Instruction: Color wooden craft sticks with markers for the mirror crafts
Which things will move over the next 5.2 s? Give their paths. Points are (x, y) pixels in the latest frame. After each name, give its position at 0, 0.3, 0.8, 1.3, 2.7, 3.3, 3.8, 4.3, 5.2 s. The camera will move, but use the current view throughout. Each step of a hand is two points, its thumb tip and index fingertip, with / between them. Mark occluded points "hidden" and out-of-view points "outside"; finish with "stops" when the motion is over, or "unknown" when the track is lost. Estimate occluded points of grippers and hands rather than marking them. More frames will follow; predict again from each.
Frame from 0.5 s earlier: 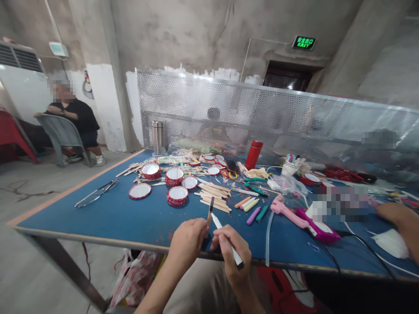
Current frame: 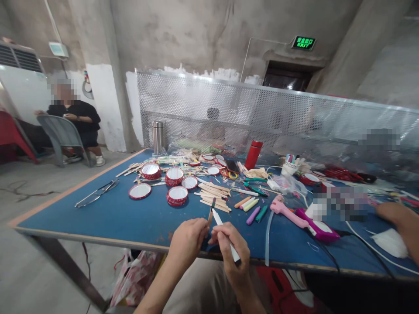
right hand: (221, 237)/(213, 234) (223, 237)/(214, 237) (223, 237)/(214, 237) (223, 237)/(214, 239) (221, 237)/(218, 233) (221, 236)/(217, 230) (223, 235)/(219, 229) (224, 234)/(220, 229) (222, 236)/(217, 232)

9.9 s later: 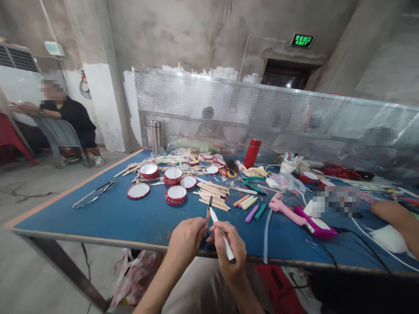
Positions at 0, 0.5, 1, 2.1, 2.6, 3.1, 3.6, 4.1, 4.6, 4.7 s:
white marker with black end: (223, 235) (226, 235) (222, 236) (234, 243) (246, 191) (237, 194) (242, 196) stops
right hand: (218, 233)/(213, 228) (222, 233)/(218, 227) (219, 234)/(215, 228) (225, 242)/(220, 226) (250, 198)/(243, 194) (235, 193)/(240, 193) (263, 179)/(262, 188) (213, 229)/(208, 224) (214, 228)/(210, 231) (214, 238)/(209, 236)

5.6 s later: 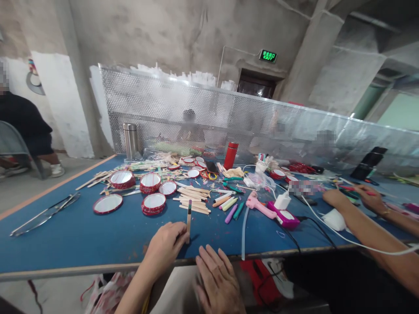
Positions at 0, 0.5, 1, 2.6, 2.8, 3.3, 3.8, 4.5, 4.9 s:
white marker with pink end: (226, 202) (226, 202) (226, 202) (223, 202) (222, 194) (215, 225) (204, 237) stops
right hand: (200, 280)/(196, 259) (200, 281)/(193, 271) (195, 279)/(193, 275) (222, 185)/(224, 183) (225, 193)/(226, 195) (205, 221)/(207, 219) (200, 225)/(197, 222) (193, 234)/(192, 229) (196, 232)/(195, 227)

